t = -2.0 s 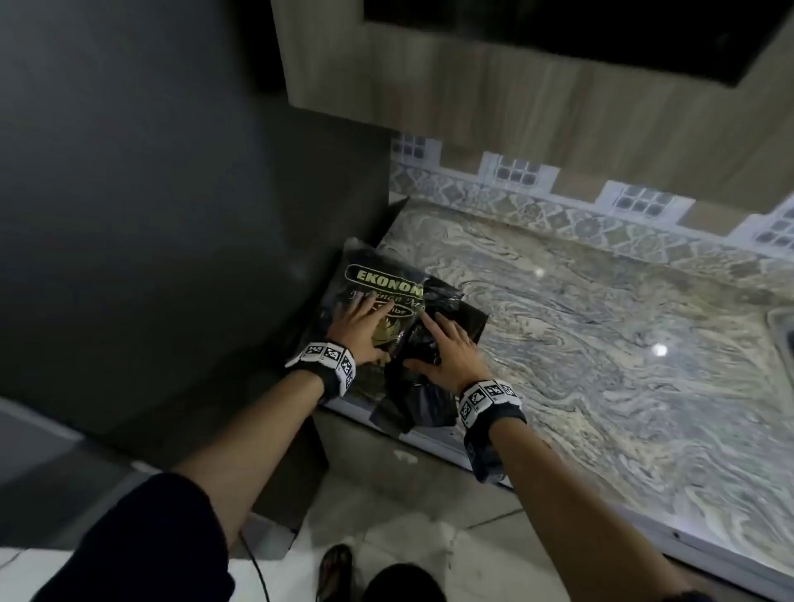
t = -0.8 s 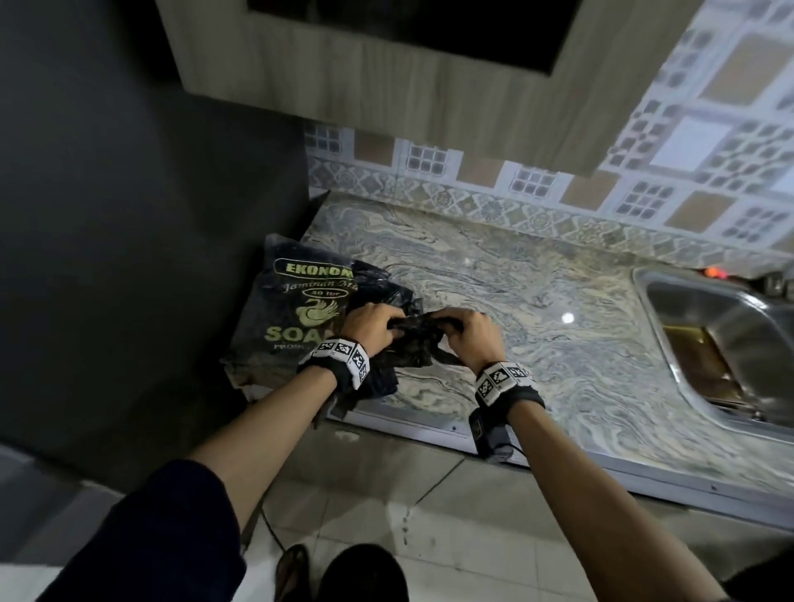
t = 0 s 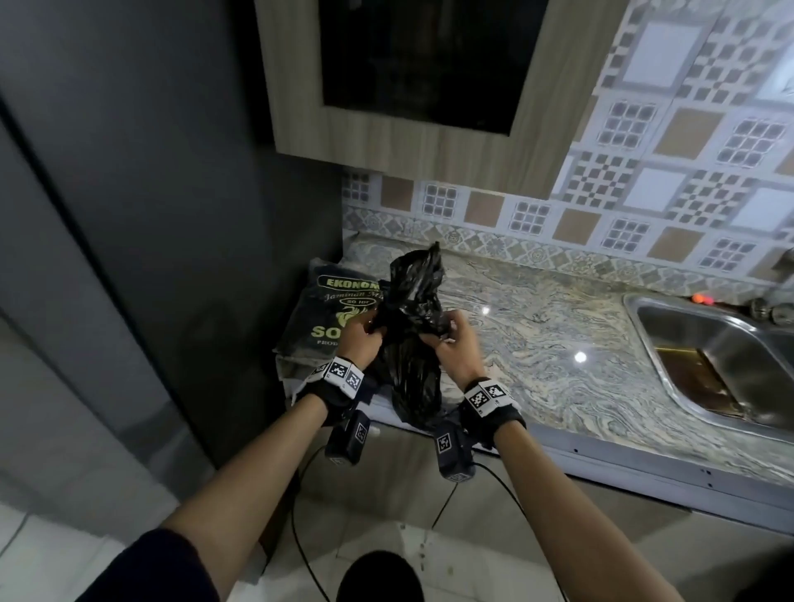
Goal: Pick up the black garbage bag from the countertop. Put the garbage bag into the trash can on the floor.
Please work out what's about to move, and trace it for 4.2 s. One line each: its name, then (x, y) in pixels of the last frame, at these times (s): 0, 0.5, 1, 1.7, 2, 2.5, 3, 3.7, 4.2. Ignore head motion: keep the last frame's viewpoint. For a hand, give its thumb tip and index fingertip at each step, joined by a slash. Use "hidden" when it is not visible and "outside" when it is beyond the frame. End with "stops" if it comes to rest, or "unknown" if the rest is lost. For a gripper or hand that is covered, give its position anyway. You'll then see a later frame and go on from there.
black plastic garbage bag: (412, 329) (375, 401) (386, 420) (390, 524) (384, 552) (381, 569) (387, 560) (390, 559) (382, 561)
left hand: (386, 328)/(387, 315) (369, 393)/(373, 349) (373, 413)/(373, 356) (377, 535)/(379, 498) (371, 558)/(376, 527) (358, 560)/(362, 543) (385, 561)/(393, 531) (376, 564)/(365, 557) (363, 557)/(362, 541)
right hand: (420, 338)/(432, 324) (400, 384)/(385, 368) (400, 415)/(415, 361) (402, 539)/(404, 496) (393, 544)/(397, 531) (406, 568)/(405, 554) (401, 559)/(399, 538) (405, 568)/(422, 558) (402, 553)/(409, 543)

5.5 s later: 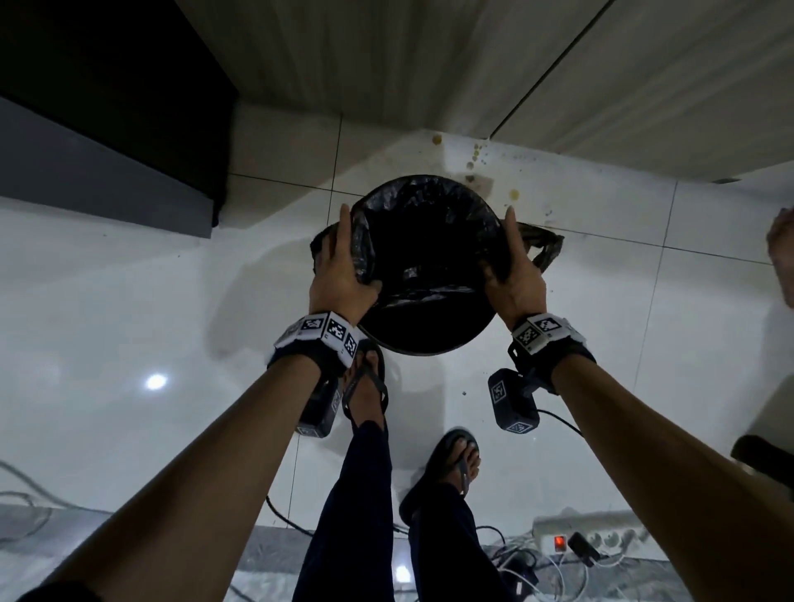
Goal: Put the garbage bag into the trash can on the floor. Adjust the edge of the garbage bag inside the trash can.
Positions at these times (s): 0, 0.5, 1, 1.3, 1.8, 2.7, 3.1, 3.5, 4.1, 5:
black plastic garbage bag: (426, 246) (420, 272) (414, 286) (410, 285) (417, 292) (394, 273) (402, 269) (387, 282) (403, 267) (405, 273)
left hand: (379, 280)/(343, 202) (399, 322)/(324, 257) (397, 362)/(321, 291) (374, 329)/(320, 276) (417, 232)/(438, 185) (331, 202)/(330, 195) (348, 211)/(348, 180) (397, 198)/(411, 182) (347, 197)/(342, 193) (408, 174)/(424, 165)
right hand: (485, 265)/(514, 209) (480, 290)/(511, 242) (476, 321)/(495, 278) (478, 299)/(506, 257) (455, 246)/(465, 199) (457, 208)/(453, 181) (482, 216)/(486, 175) (434, 244)/(436, 192) (464, 209)/(465, 178) (463, 216)/(463, 179)

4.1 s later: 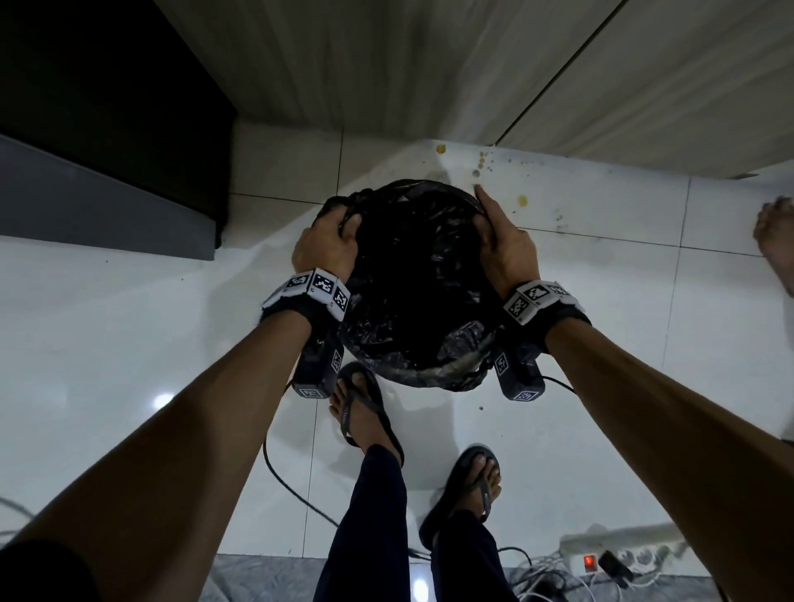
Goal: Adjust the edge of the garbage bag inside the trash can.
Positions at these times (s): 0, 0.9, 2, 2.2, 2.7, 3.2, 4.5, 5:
black plastic garbage bag: (417, 283) (420, 290) (425, 309) (421, 310) (422, 309) (421, 323) (432, 291) (433, 287)
left hand: (356, 213)/(350, 209) (419, 186)/(435, 176) (402, 238)/(427, 198) (388, 234)/(407, 203) (396, 248)/(405, 193) (390, 247)/(419, 213) (376, 291)/(334, 263) (393, 324)/(347, 302)
right hand: (480, 220)/(479, 187) (479, 227)/(477, 189) (476, 251)/(482, 210) (471, 236)/(467, 207) (500, 238)/(494, 203) (476, 262)/(469, 221) (502, 287)/(528, 240) (499, 298)/(541, 264)

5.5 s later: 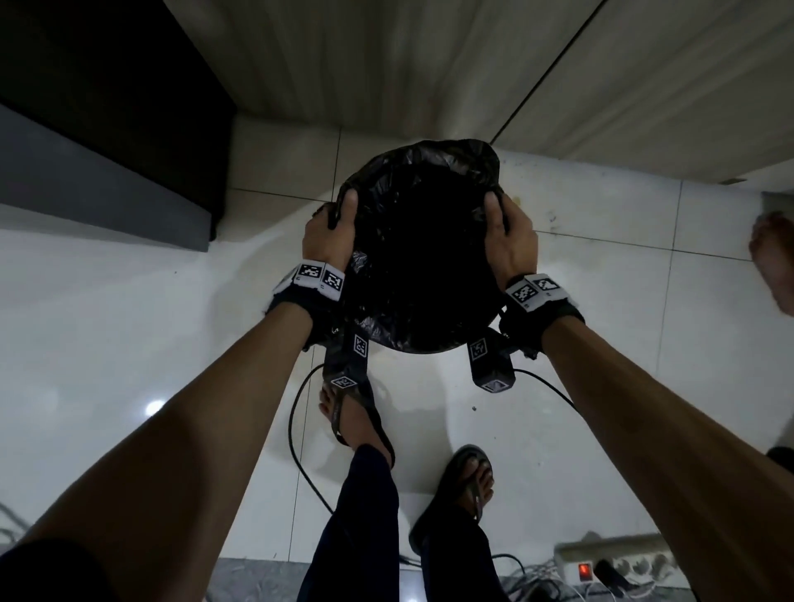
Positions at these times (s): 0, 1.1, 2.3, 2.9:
black plastic garbage bag: (419, 246) (418, 249) (313, 187) (296, 170)
round black trash can: (419, 258) (418, 264) (318, 198) (302, 175)
left hand: (354, 192)/(352, 208) (370, 204)/(367, 188) (253, 163)/(186, 115) (278, 247)/(200, 199)
right hand: (490, 195)/(483, 193) (461, 202)/(465, 183) (376, 145)/(389, 99) (368, 218)/(403, 150)

